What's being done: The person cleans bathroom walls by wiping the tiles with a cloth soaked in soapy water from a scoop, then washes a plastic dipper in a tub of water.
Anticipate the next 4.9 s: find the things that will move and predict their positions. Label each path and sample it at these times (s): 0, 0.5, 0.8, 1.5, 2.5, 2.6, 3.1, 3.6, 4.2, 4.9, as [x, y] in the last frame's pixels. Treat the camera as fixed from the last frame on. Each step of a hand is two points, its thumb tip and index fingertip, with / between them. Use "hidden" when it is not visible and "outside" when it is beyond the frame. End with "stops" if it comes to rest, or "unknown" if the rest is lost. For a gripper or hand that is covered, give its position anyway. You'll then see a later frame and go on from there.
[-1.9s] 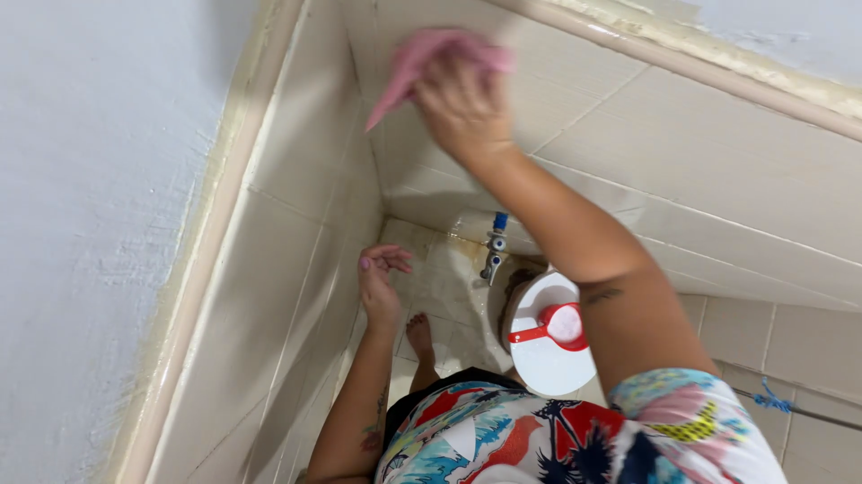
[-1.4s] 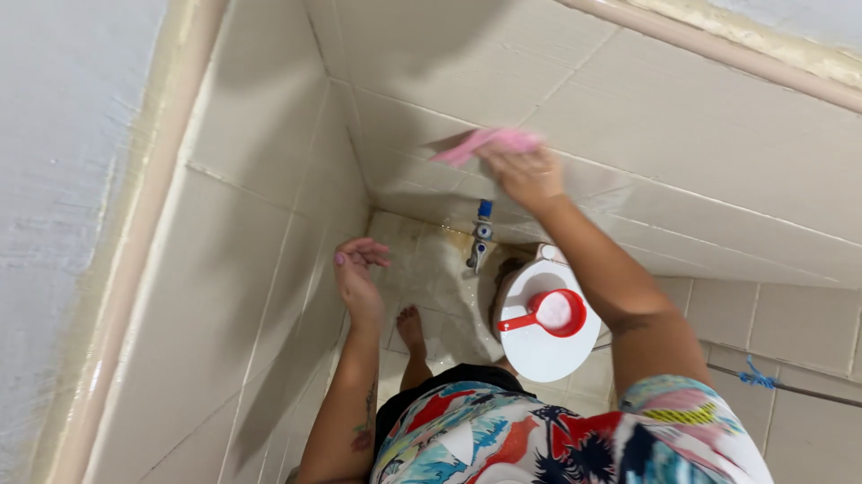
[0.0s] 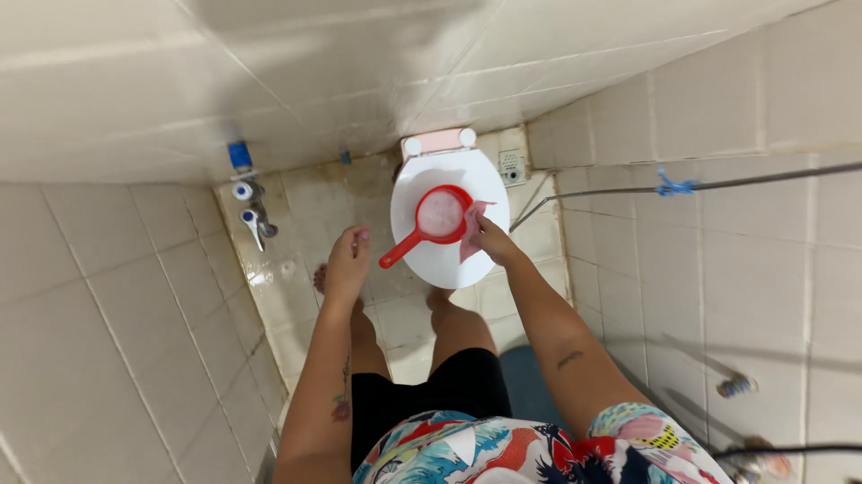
pink cloth: [471, 229] [442, 205] [440, 211] [448, 213] outside outside outside outside outside hidden
left hand: [367, 234]/[367, 232] [371, 259]/[369, 254] [352, 261]/[355, 255] [292, 346]/[300, 331] outside outside outside outside outside outside
right hand: [471, 238]/[469, 212] [443, 226]/[442, 215] [447, 211]/[449, 207] [446, 211]/[456, 215] outside outside outside outside outside outside

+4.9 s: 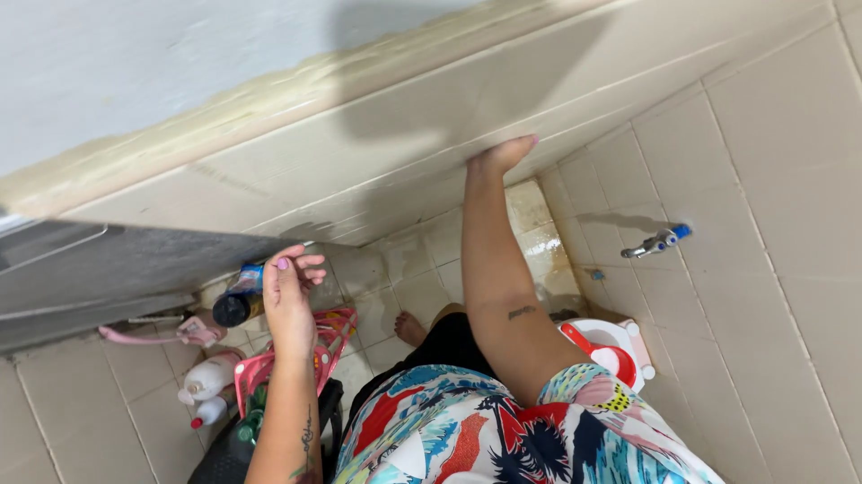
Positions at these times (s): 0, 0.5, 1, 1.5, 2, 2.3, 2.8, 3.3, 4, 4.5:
pink cloth: hidden hidden [697, 52] [744, 42] [712, 59] [651, 74] [540, 113] [569, 380] [593, 364] [525, 311]
red plastic scoop: [606, 360] [606, 360] [606, 360] [606, 360] [606, 360] [606, 360] [606, 360] [606, 360] [591, 371] [529, 325]
left hand: [283, 262]/[300, 250] [440, 197]/[452, 199] [550, 142]/[553, 149] [598, 143]/[596, 153] [591, 142]/[593, 150] [540, 166]/[548, 169] [455, 238]/[467, 242] [507, 332]/[506, 328] [556, 350]/[557, 347] [490, 324]/[486, 320]
right hand: [540, 129]/[522, 91] [585, 119]/[576, 110] [682, 62]/[708, 55] [737, 40]/[763, 32] [720, 57]/[735, 50] [653, 78]/[664, 75] [543, 119]/[555, 114] [574, 374]/[579, 374] [582, 367]/[580, 360] [522, 315]/[527, 309]

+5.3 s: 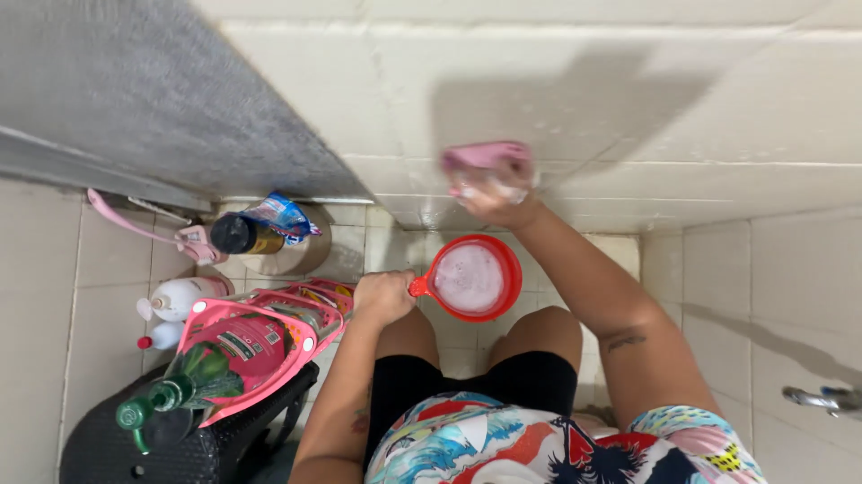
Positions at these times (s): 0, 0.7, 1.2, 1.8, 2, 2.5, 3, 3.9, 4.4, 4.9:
pink cloth: [485, 157] [374, 170] [463, 177] [596, 188] [688, 172] [829, 175] outside [663, 214] [682, 211] [706, 208]
red plastic scoop: [471, 277] [452, 268] [483, 262] [511, 266] [522, 272] [553, 269] [603, 267] [567, 262] [585, 274] [601, 272]
left hand: [409, 289]/[408, 286] [406, 274]/[407, 271] [429, 264]/[431, 261] [456, 259]/[455, 258] [466, 262]/[463, 260] [488, 257]/[485, 255] [530, 252]/[526, 245] [506, 263]/[502, 257] [529, 268]/[526, 264] [545, 269]/[544, 264]
right hand: [460, 176]/[456, 160] [391, 196]/[361, 183] [468, 189]/[449, 177] [564, 189]/[567, 174] [637, 172]/[693, 165] [783, 169]/[842, 174] outside [674, 220]/[674, 214] [554, 281]/[551, 274] [694, 213]/[713, 210]

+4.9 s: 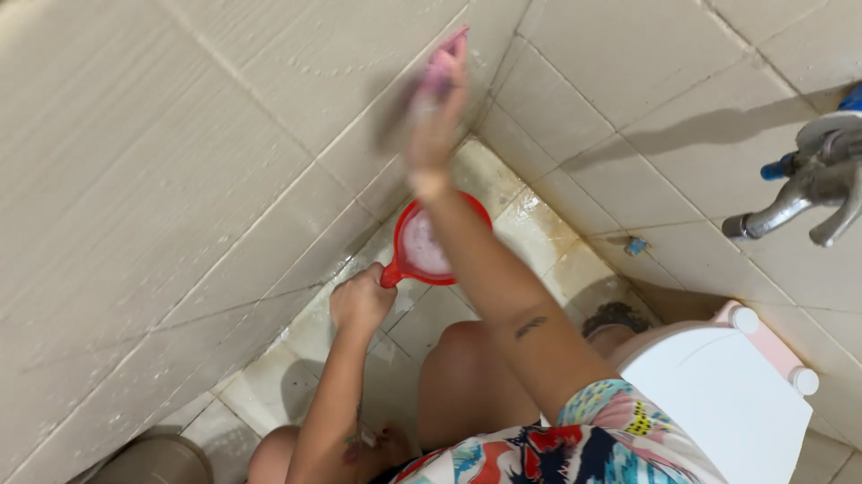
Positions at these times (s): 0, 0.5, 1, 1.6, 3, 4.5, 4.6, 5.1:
pink cloth: [443, 65] outside [493, 27] [357, 186] [272, 292] [338, 328] [345, 326] [270, 345]
red plastic scoop: [431, 242] [424, 241] [408, 268] [336, 319] [314, 363] [334, 343] [337, 341] [329, 357]
left hand: [387, 286]/[382, 281] [381, 288]/[374, 287] [366, 319]/[359, 321] [318, 383]/[312, 385] [308, 436]/[306, 433] [294, 376]/[299, 371] [294, 373]/[300, 365] [300, 401]/[302, 393]
right hand: [436, 85]/[454, 58] outside [462, 38]/[500, 10] [343, 174]/[381, 144] [303, 276]/[288, 275] [363, 339]/[354, 340] [361, 335]/[342, 331] [267, 353]/[258, 340]

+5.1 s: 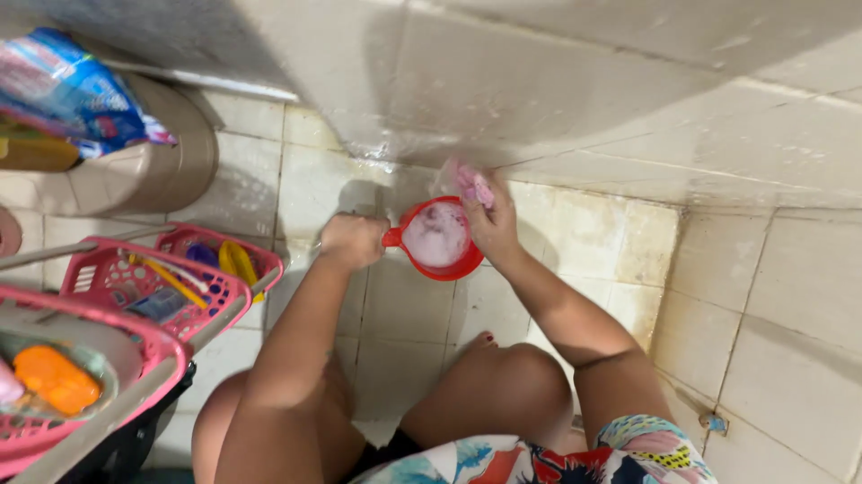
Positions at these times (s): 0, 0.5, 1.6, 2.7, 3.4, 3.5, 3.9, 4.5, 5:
pink cloth: [470, 184] [395, 150] [622, 178] [704, 195] [551, 185] [560, 186] [529, 179] [458, 158] [446, 163]
red plastic scoop: [438, 238] [411, 255] [480, 253] [560, 248] [490, 239] [463, 233] [398, 223] [363, 234] [327, 227]
left hand: [377, 241]/[381, 236] [341, 252]/[347, 250] [418, 248]/[409, 242] [508, 243]/[502, 238] [447, 252]/[437, 247] [420, 252]/[411, 247] [359, 269]/[348, 264] [339, 295]/[333, 292] [321, 294]/[315, 295]
right hand: [463, 187]/[462, 167] [404, 164]/[382, 149] [613, 167]/[653, 177] [734, 196]/[713, 180] [612, 186]/[586, 157] [628, 194]/[605, 160] [574, 189]/[559, 163] [484, 149]/[474, 129] [459, 148]/[454, 145]

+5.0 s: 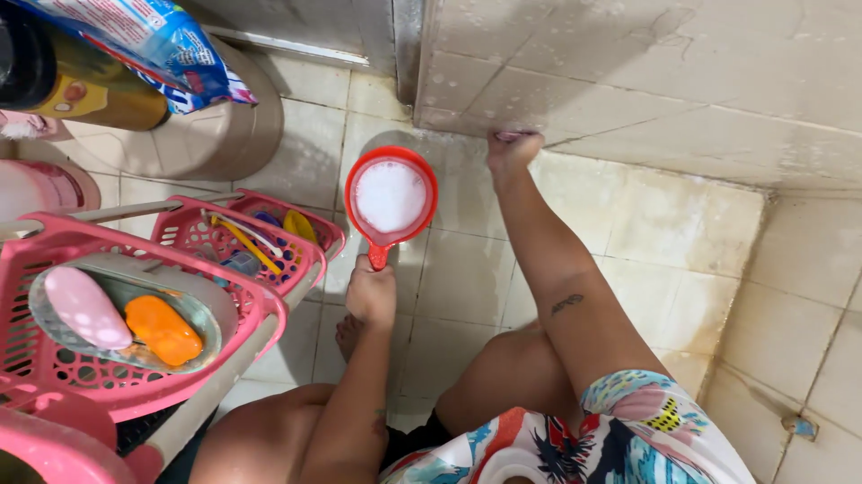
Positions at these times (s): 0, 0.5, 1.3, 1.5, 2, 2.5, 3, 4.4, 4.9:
pink cloth: [512, 136] [503, 135] [749, 350] outside hidden outside outside outside outside
red plastic scoop: [391, 198] [418, 197] outside outside outside outside outside outside outside
left hand: [383, 266]/[376, 267] [398, 258]/[392, 258] [734, 413]/[719, 406] outside outside outside outside outside outside
right hand: [527, 121]/[523, 117] [506, 134]/[507, 129] [697, 367]/[687, 356] outside unknown

